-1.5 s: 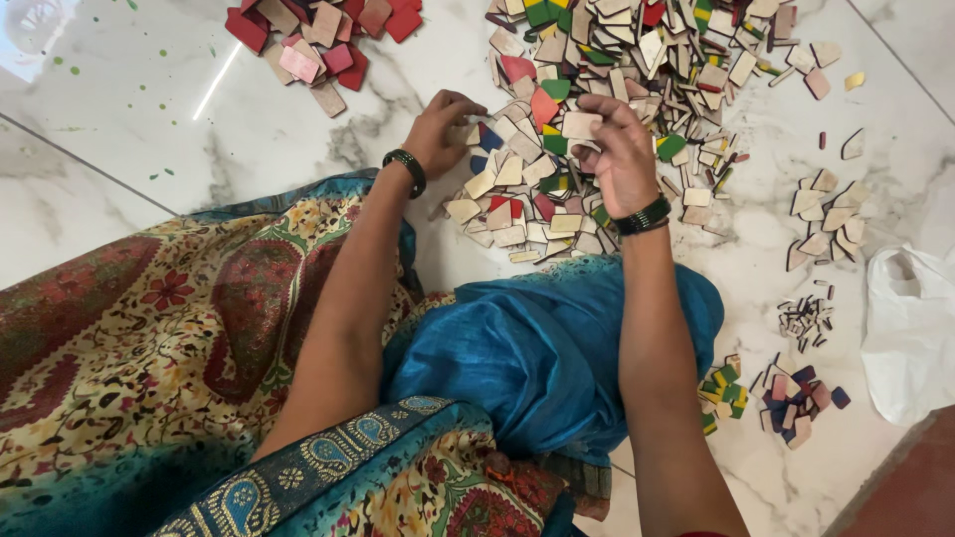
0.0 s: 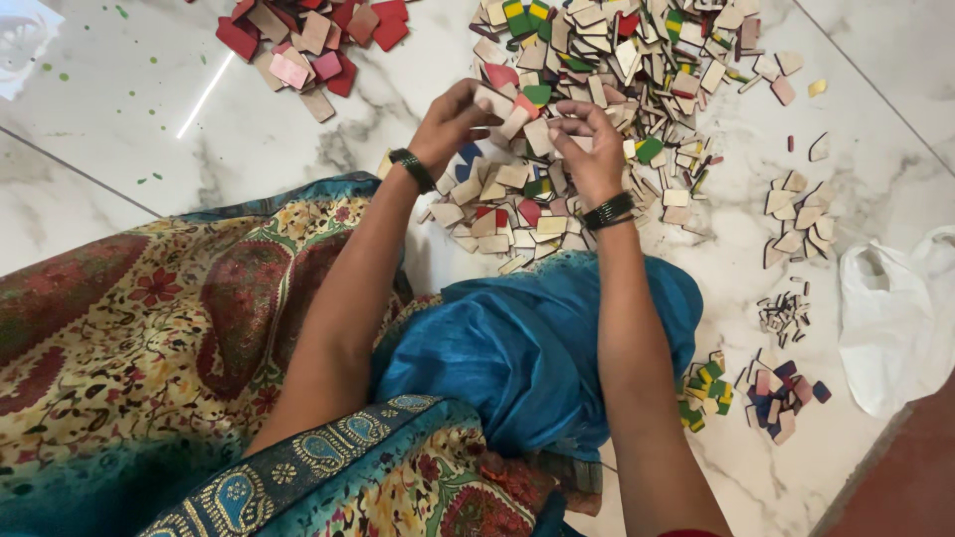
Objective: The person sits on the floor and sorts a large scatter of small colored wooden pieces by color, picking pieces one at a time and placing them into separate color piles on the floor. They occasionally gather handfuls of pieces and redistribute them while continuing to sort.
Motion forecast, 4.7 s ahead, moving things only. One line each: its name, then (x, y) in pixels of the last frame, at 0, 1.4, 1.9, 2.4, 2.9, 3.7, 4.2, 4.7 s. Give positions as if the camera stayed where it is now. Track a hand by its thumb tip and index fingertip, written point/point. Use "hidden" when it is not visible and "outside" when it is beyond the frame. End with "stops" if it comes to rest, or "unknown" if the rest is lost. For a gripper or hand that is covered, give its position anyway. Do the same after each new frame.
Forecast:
stack of plain wooden tiles: (494, 101) (452, 134) (439, 122) (458, 110) (456, 131) (450, 75) (414, 85) (430, 106)
blue tile with red stripe: (470, 152) (463, 146) hidden hidden hidden (459, 120) stops
left hand: (484, 101)/(489, 93) (422, 87)/(468, 96) (433, 97)/(440, 85) (449, 95)/(451, 76) (430, 82)/(469, 93) (450, 84)/(435, 71) (405, 87)/(409, 85) (412, 102)/(427, 95)
right hand: (553, 134)/(562, 108) (530, 119)/(525, 102) (515, 134)/(503, 123) (551, 111)/(559, 89) (533, 129)/(521, 91) (485, 137)/(473, 106) (508, 130)/(501, 109) (495, 152)/(507, 133)

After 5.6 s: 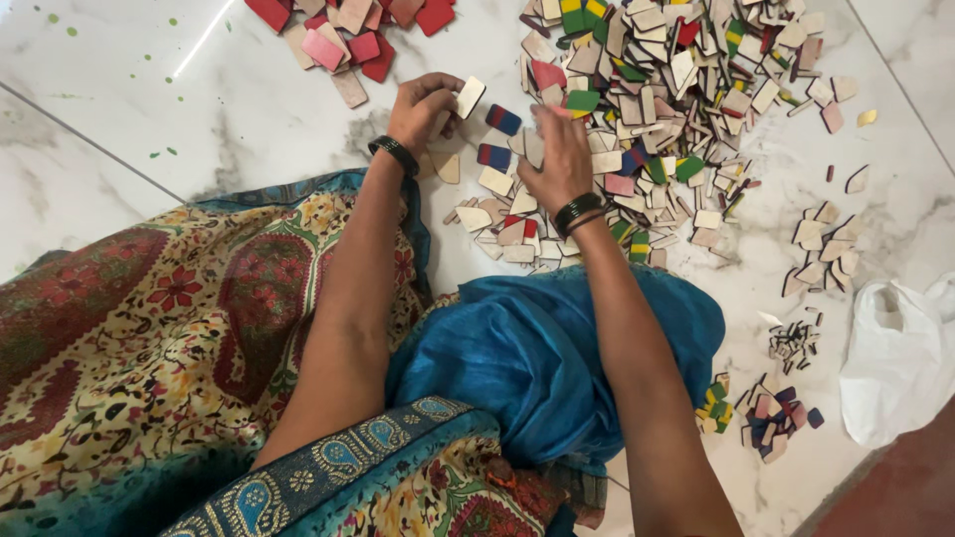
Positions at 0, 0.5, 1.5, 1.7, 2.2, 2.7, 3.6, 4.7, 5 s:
stack of plain wooden tiles: (469, 98) (470, 111) (674, 230) (650, 214) (573, 150) hidden hidden hidden hidden
heap of mixed wooden pieces: (634, 127) (634, 127) (634, 127) (634, 127) (634, 127) (634, 127) (634, 127) (611, 149) (606, 155)
left hand: (452, 95)/(465, 90) (464, 97)/(476, 97) (622, 137)/(628, 144) (553, 126)/(540, 117) (465, 128)/(461, 119) (475, 125)/(473, 106) (478, 183)/(474, 124) (496, 259)/(523, 162) (497, 242)/(518, 154)
right hand: (523, 156)/(534, 102) (571, 143)/(561, 122) (704, 240)/(715, 209) (691, 214)/(679, 192) (633, 123)/(587, 112) outside (631, 176)/(659, 159) (677, 238)/(686, 249) (625, 211)/(653, 222)

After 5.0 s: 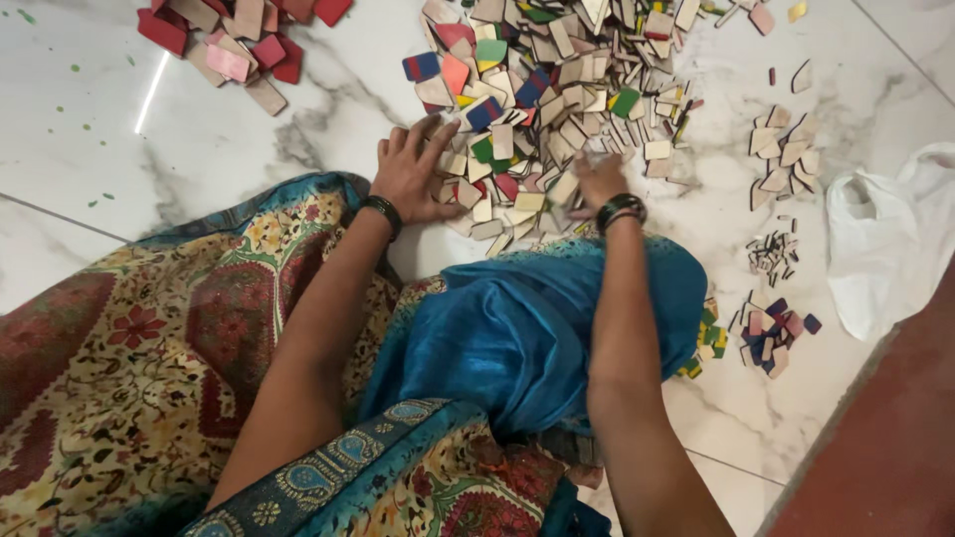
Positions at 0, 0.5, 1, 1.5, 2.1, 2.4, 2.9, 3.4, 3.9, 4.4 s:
heap of mixed wooden pieces: (545, 104) (538, 85) (532, 90) (537, 69) (533, 78) (533, 78) (532, 82) (540, 64) stops
left hand: (457, 213)/(455, 122) (457, 149)/(436, 75) (498, 266)/(532, 277) (509, 153)/(538, 135) (545, 243)/(542, 259) (515, 266)/(519, 272) (472, 234)/(458, 241) (464, 173)/(471, 163) (513, 257)/(515, 268) (490, 175)/(487, 174)
right hand: (580, 157)/(611, 163) (581, 122)/(579, 100) (607, 131)/(597, 123) (610, 133)/(601, 125) (594, 146)/(599, 134) (597, 193)/(623, 195) (545, 159)/(552, 149) (536, 168)/(533, 169) (512, 153)/(524, 127) (543, 125)/(539, 108)

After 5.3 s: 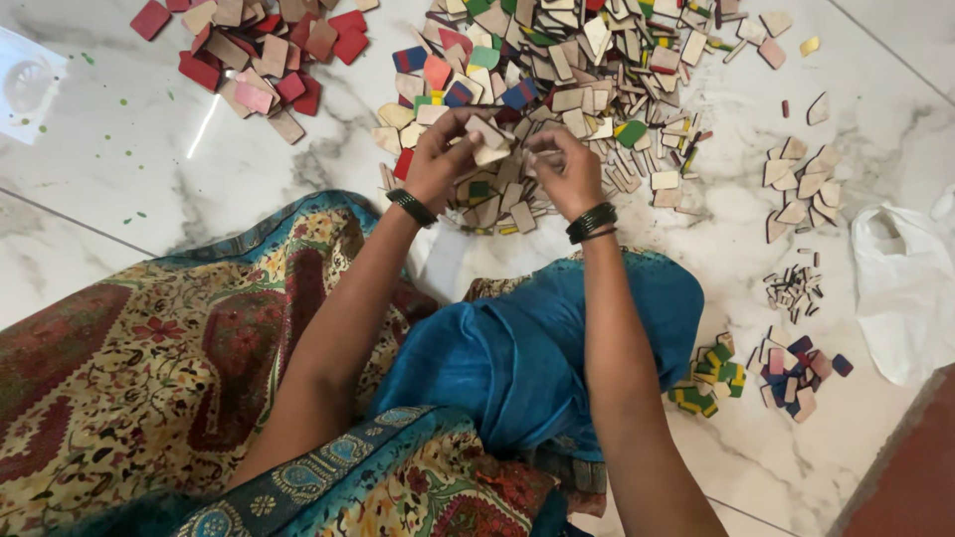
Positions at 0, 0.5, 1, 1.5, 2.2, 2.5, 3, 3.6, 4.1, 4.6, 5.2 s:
handful of beige wooden tiles: (486, 140) (505, 142) (507, 174) (469, 147) (481, 152) (486, 154) (495, 157) (485, 153) (506, 152) (523, 152) (503, 137)
left hand: (478, 136)/(483, 120) (490, 127)/(508, 128) (503, 184)/(492, 176) (475, 154)/(486, 128) (510, 188)/(508, 161) (508, 194)/(503, 180) (480, 145)/(503, 127) (466, 118)/(498, 118) (519, 170)/(517, 156) (514, 152)/(512, 147) (478, 111)/(515, 103)
right hand: (536, 162)/(534, 147) (552, 163)/(545, 139) (517, 213)/(530, 192) (502, 203)/(520, 176) (534, 183)/(546, 144) (563, 156)/(573, 143) (529, 183)/(528, 148) (579, 170)/(574, 133) (543, 179)/(556, 154) (553, 164)/(559, 124) (591, 119)/(572, 112)

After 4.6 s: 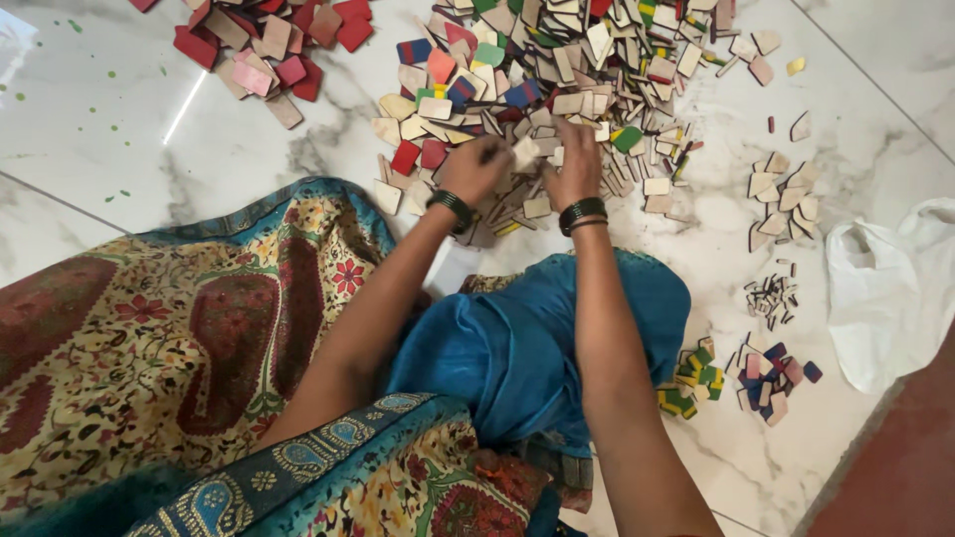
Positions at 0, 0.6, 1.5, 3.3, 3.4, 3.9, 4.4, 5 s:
handful of beige wooden tiles: (521, 152) (504, 135) (549, 149) hidden hidden hidden hidden hidden
heap of mixed wooden pieces: (545, 97) (545, 97) (545, 97) (545, 97) (525, 104) (549, 109) (556, 109) (559, 113)
left hand: (511, 151)/(510, 146) (482, 107)/(517, 102) (476, 92)/(553, 83) (439, 141)/(415, 73) (439, 140)/(414, 71) (475, 153)/(462, 93) (461, 57)/(442, 18) (463, 81)/(442, 44)
right hand: (549, 166)/(558, 126) (589, 123)/(571, 116) (597, 112)/(554, 110) outside outside (651, 115)/(652, 113) (672, 96)/(673, 93) (655, 90)/(654, 88)

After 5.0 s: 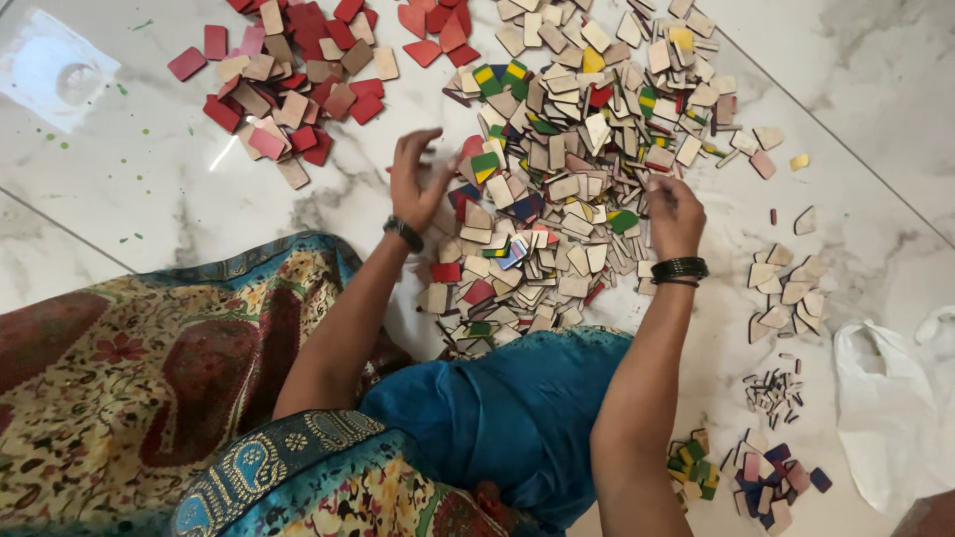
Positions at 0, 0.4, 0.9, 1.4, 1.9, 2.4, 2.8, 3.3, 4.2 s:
green and yellow wooden piece: (622, 221) (622, 221) (622, 221) (622, 221) (622, 221) (624, 222) (555, 228) (537, 250) hidden
heap of mixed wooden pieces: (552, 201) (556, 203) (557, 216) (544, 232) (534, 232) stops
left hand: (457, 167)/(440, 132) (541, 87)/(532, 53) (532, 202)/(531, 172) (468, 245)/(478, 201) (419, 209)/(412, 185) (449, 218)/(440, 189) (441, 222)/(436, 196) (453, 219)/(442, 190) (459, 216)/(445, 189)
right hand: (653, 184)/(653, 182) (654, 192)/(660, 186) (643, 189)/(652, 183) (620, 202)/(626, 195) (670, 218)/(668, 208) (617, 228)/(617, 214) (537, 233)/(542, 220) (535, 228)/(535, 221) (500, 251)/(518, 239)

